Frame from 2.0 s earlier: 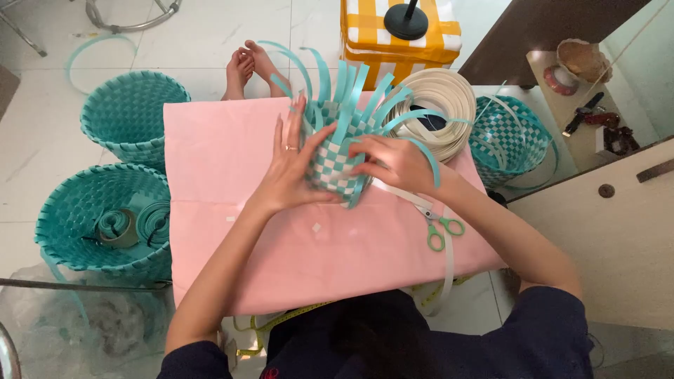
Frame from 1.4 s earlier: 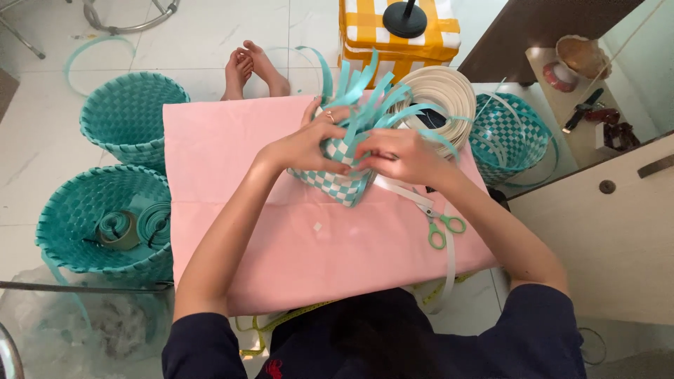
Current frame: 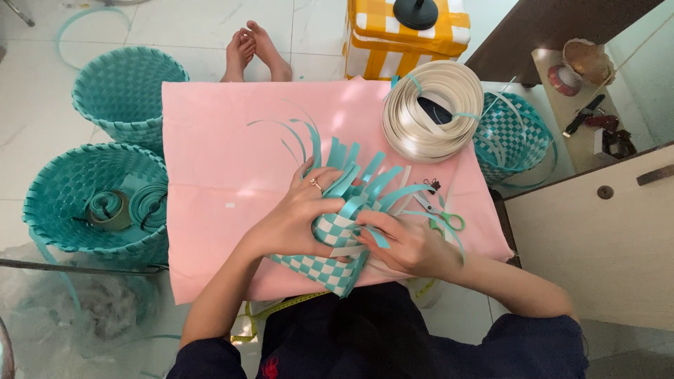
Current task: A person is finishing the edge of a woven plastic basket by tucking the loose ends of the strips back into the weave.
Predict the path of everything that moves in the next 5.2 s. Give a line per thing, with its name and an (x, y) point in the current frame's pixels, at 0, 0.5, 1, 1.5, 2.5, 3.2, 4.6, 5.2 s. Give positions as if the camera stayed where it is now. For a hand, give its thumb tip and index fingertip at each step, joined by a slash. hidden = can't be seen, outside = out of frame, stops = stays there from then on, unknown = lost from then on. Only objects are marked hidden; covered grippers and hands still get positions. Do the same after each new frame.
small unfinished teal-and-white checkered basket with loose strip ends: (333, 240) (331, 242) (332, 242) (332, 240) (332, 241) (331, 238) (331, 236) (334, 212)
left hand: (342, 253)/(338, 218) (347, 257)/(337, 224) (345, 256)/(335, 226) (341, 255)/(330, 225) (346, 254)/(329, 223) (346, 248)/(332, 211) (350, 213)/(350, 174) (347, 231)/(296, 151)
right hand: (366, 231)/(364, 230) (360, 230)/(351, 227) (346, 234)/(347, 231) (368, 230)/(376, 220) (354, 230)/(359, 224) (351, 231)/(361, 222) (354, 218)/(368, 215) (362, 202)/(366, 195)

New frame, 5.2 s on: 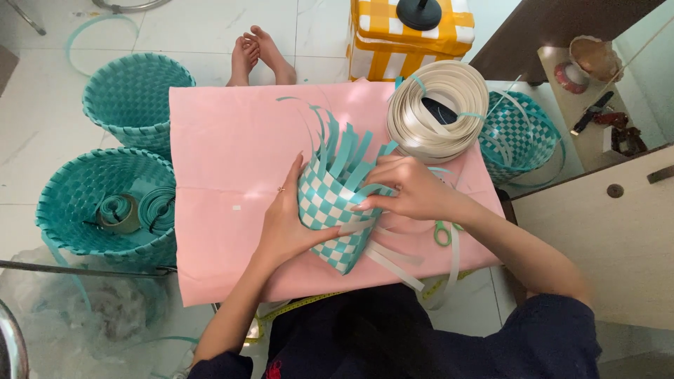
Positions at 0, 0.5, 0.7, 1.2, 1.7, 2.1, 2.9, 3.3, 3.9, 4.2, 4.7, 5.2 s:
small unfinished teal-and-white checkered basket with loose strip ends: (335, 215) (311, 186) (312, 184) (310, 162) (305, 168) (308, 170) (317, 175) (318, 178) (315, 175) (306, 172) stops
left hand: (348, 233)/(298, 154) (330, 202)/(265, 145) (331, 198)/(265, 140) (325, 175)/(273, 114) (324, 182)/(273, 116) (328, 188)/(279, 115) (334, 199)/(293, 116) (336, 202)/(295, 117) (334, 198)/(292, 115) (337, 187)/(300, 127) (336, 179)/(302, 125) (349, 180)/(314, 128)
right hand: (362, 204)/(367, 198) (369, 152)/(342, 134) (364, 113)/(335, 116) (327, 138)/(328, 131) (330, 145)/(328, 140) (329, 153)/(334, 149) (344, 170)/(347, 168) (341, 171)/(342, 168) (340, 169)/(347, 168) (337, 159)/(343, 160) (334, 162)/(342, 165) (342, 167)/(351, 168)

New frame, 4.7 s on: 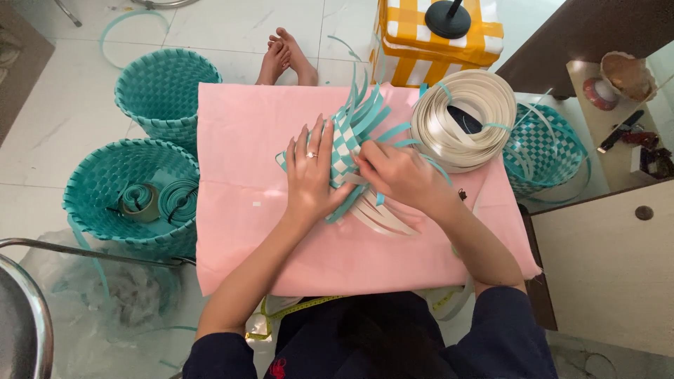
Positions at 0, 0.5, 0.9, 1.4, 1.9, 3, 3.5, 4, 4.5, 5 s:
small unfinished teal-and-white checkered basket with loose strip ends: (332, 163) (334, 164) (337, 165) (336, 165) (338, 166) stops
left hand: (359, 177)/(331, 121) (372, 178)/(342, 124) (377, 180)/(344, 128) (376, 179)/(341, 127) (379, 178)/(337, 125) (370, 174)/(335, 123) (376, 180)/(334, 122) (379, 180)/(330, 126) (356, 163)/(339, 123) (352, 161)/(338, 123)
right hand: (361, 159)/(369, 162) (369, 164)/(378, 165) (368, 169)/(378, 166) (363, 174)/(369, 161) (374, 158)/(374, 150) (364, 148)/(357, 139) (367, 150)/(370, 133) (359, 166)/(370, 160) (377, 146)/(370, 155) (366, 149)/(369, 148)

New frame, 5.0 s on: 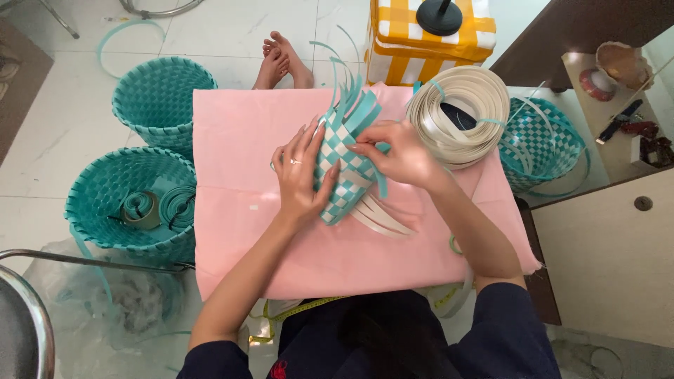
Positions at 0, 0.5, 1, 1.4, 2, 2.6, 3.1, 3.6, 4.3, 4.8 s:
small unfinished teal-and-white checkered basket with loose strip ends: (333, 168) (333, 168) (328, 151) stops
left hand: (342, 163)/(326, 125) (341, 164)/(306, 119) (344, 159)/(294, 112) (352, 161)/(301, 113) (359, 166)/(306, 118) (369, 179)/(322, 122) (368, 180)/(324, 123) (371, 187)/(334, 130) (367, 181)/(324, 125) (361, 178)/(313, 121)
right hand: (356, 150)/(359, 149) (348, 144)/(352, 148) (362, 126)/(355, 128) (352, 142)/(352, 131) (342, 139)/(348, 140) (355, 155)/(368, 159) (354, 151)/(365, 156) (362, 165)/(371, 164) (348, 149)/(361, 157) (352, 151)/(353, 141)

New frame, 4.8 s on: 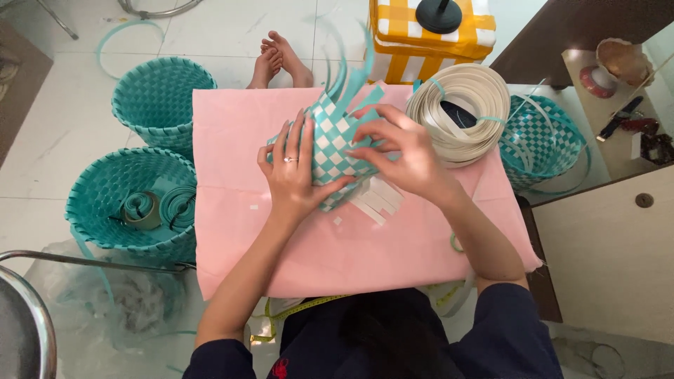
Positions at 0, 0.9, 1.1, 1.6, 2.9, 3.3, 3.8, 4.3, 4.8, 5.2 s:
left hand: (361, 174)/(313, 117) (365, 177)/(320, 121) (362, 174)/(315, 119) (366, 183)/(326, 125) (364, 177)/(327, 125) (364, 175)/(324, 123) (363, 172)/(320, 121) (366, 178)/(327, 127) (364, 179)/(330, 128) (364, 176)/(324, 122)
right hand: (352, 148)/(353, 137) (347, 155)/(355, 159) (357, 155)/(345, 155) (361, 151)/(362, 155) (350, 144)/(359, 150) (343, 150)/(351, 151) (353, 138)/(378, 113) (348, 161)/(356, 153) (365, 156)/(367, 164) (354, 148)/(359, 155)

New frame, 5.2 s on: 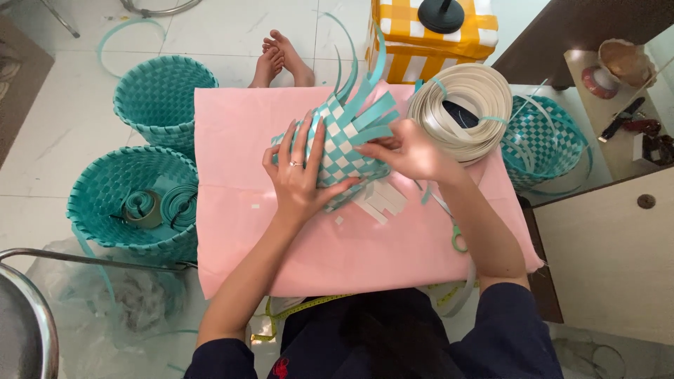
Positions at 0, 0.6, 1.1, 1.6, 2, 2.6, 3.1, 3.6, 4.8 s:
small unfinished teal-and-white checkered basket with loose strip ends: (332, 152) (331, 153) (331, 154) (332, 152) (333, 154) (332, 152) (330, 153) (335, 156) (308, 223)
left hand: (366, 176)/(326, 122) (368, 178)/(329, 125) (368, 181)/(330, 125) (366, 182)/(330, 123) (368, 182)/(334, 125) (365, 180)/(328, 123) (367, 179)/(327, 123) (365, 184)/(335, 130) (289, 196)/(288, 135)
right hand: (356, 148)/(361, 155) (356, 146)/(373, 163) (347, 155)/(373, 157) (354, 155)/(374, 160) (359, 156)/(372, 156) (363, 155)/(372, 156) (350, 153)/(358, 153) (366, 161)/(348, 151) (416, 128)/(415, 117)

